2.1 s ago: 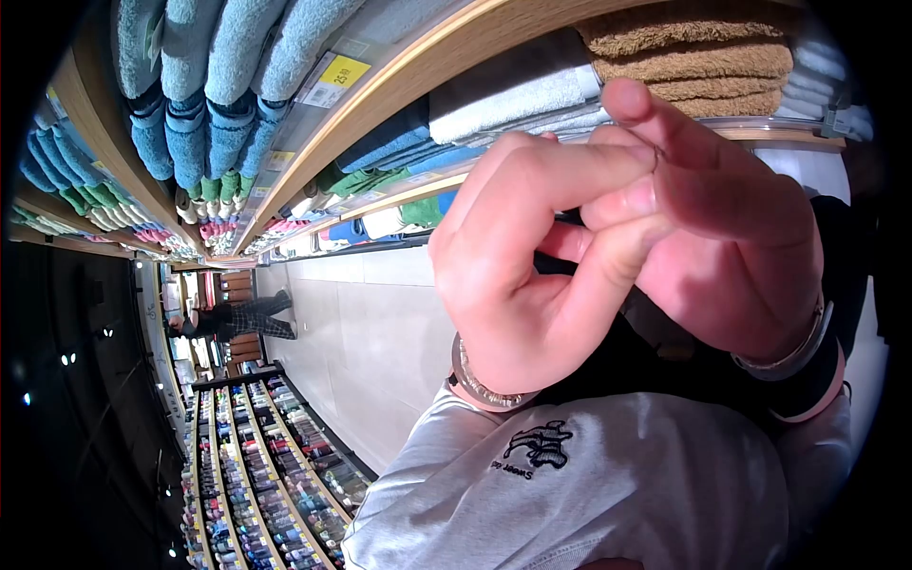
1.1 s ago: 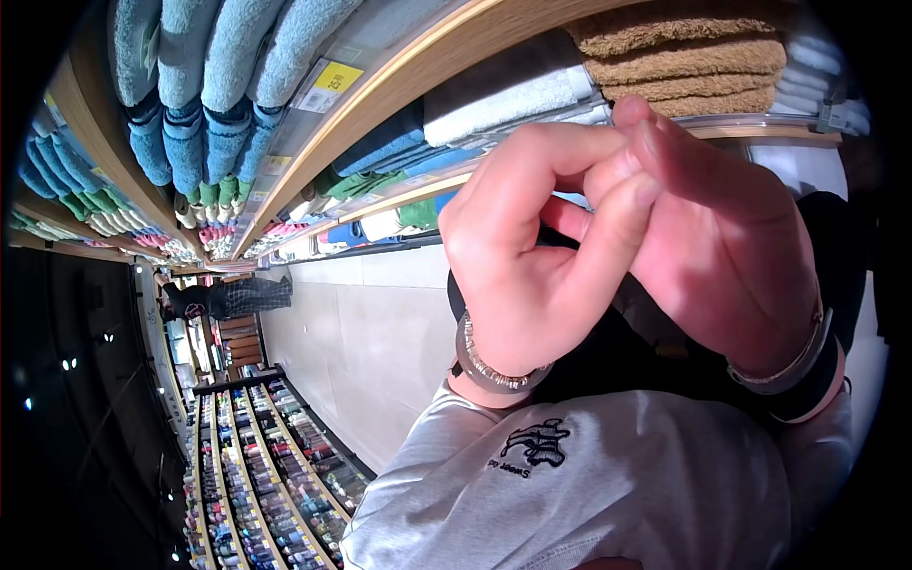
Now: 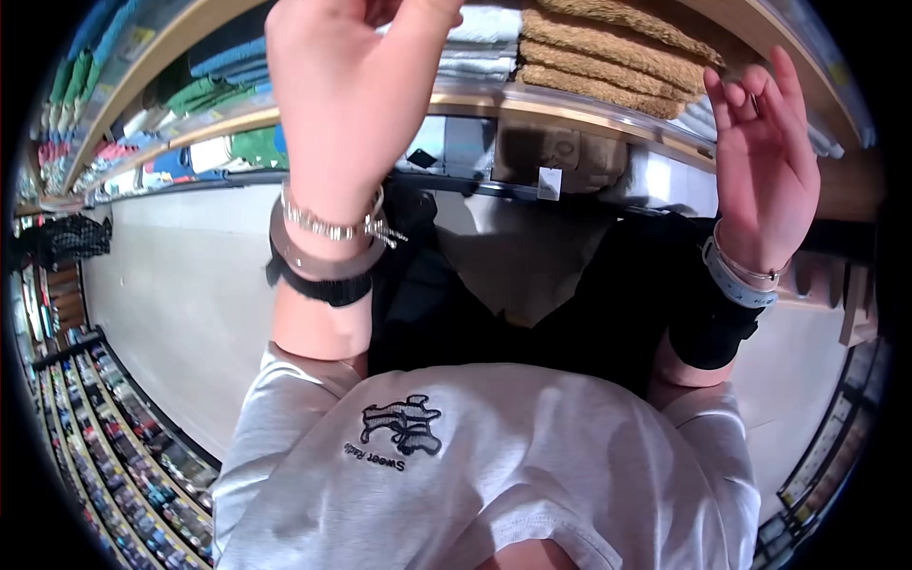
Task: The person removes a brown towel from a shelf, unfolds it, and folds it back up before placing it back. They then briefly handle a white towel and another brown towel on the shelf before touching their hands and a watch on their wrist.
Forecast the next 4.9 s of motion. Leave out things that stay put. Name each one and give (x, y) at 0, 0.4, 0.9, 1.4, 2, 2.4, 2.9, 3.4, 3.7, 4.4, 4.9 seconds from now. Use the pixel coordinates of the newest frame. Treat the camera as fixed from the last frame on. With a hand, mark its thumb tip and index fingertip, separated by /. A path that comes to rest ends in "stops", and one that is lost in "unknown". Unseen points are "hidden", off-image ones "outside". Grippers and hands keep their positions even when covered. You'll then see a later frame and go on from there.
left hand: outside outside (525, 185)/(529, 173) (532, 191)/(541, 183) (550, 86)/(535, 87) (574, 80)/(561, 86) (524, 31)/(516, 37) (638, 347)/(712, 266) (634, 332)/(709, 263) (613, 338)/(673, 259) (660, 321)/(709, 266)
right hand: (785, 100)/(764, 47) (648, 108)/(633, 88) (543, 165)/(548, 136) (540, 191)/(546, 157) (596, 115)/(572, 1) (512, 294)/(510, 275) (505, 255)/(505, 231) (544, 242)/(537, 217) (560, 256)/(556, 231) (563, 261)/(566, 241) (553, 248)/(558, 233)

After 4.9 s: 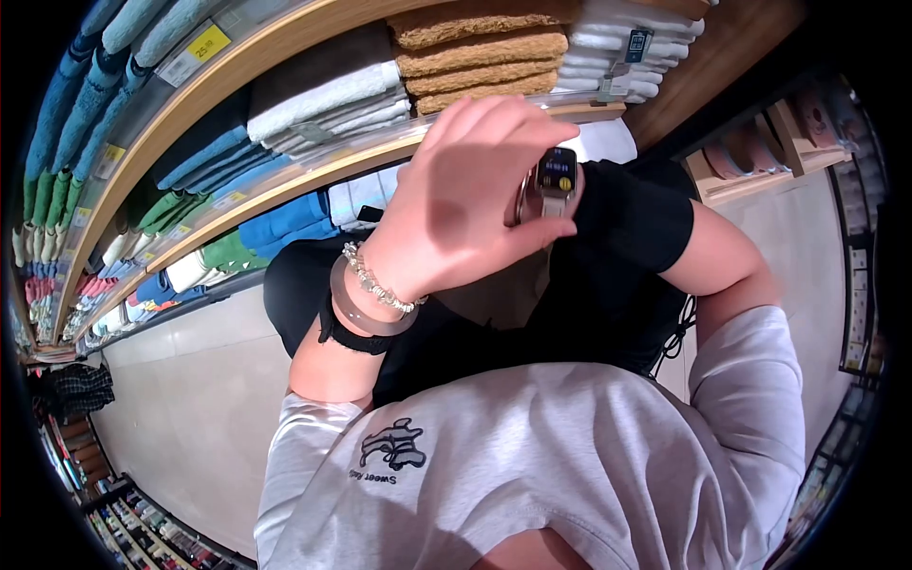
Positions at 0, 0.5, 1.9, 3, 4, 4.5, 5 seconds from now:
left hand: (559, 205)/(560, 142) (567, 202)/(564, 190) (604, 229)/(591, 167) (617, 254)/(600, 222) (590, 295)/(612, 269) (607, 260)/(622, 235) (626, 344)/(636, 331)
right hand: (480, 218)/(481, 207) outside (358, 52)/(378, 35) (402, 23)/(432, 28) (465, 196)/(469, 187) (453, 226)/(450, 213) (484, 147)/(487, 142)

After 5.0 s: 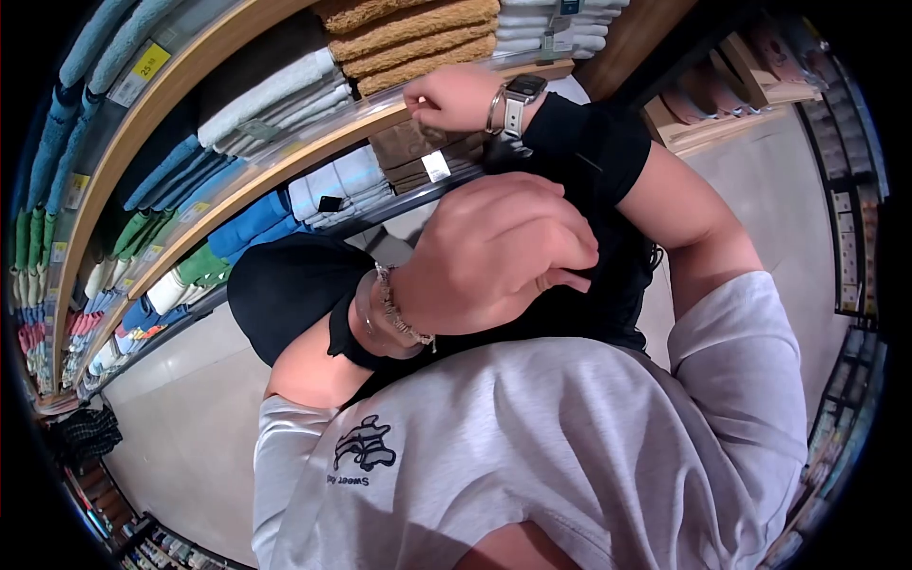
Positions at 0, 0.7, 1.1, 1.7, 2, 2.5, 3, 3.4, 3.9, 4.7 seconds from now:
left hand: (580, 281)/(584, 261) (543, 169)/(538, 163) (544, 186)/(538, 187) (529, 189)/(540, 170) (403, 96)/(410, 72) (565, 155)/(539, 104) (561, 141)/(552, 137) (555, 149)/(550, 145) (551, 160)/(550, 138) (551, 167)/(546, 117)
right hand: (420, 114)/(424, 110) (421, 208)/(412, 195) (423, 218)/(414, 205) (420, 219)/(410, 207) (337, 99)/(320, 90) outside outside (418, 13)/(429, 13) outside outside

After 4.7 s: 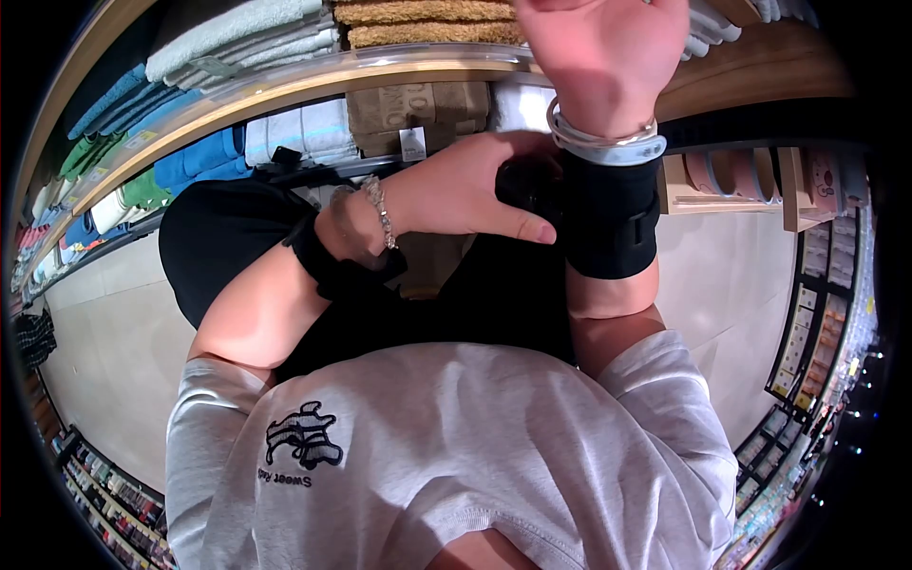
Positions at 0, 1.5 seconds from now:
left hand: (550, 236)/(567, 164) outside
right hand: outside (389, 7)/(377, 21)

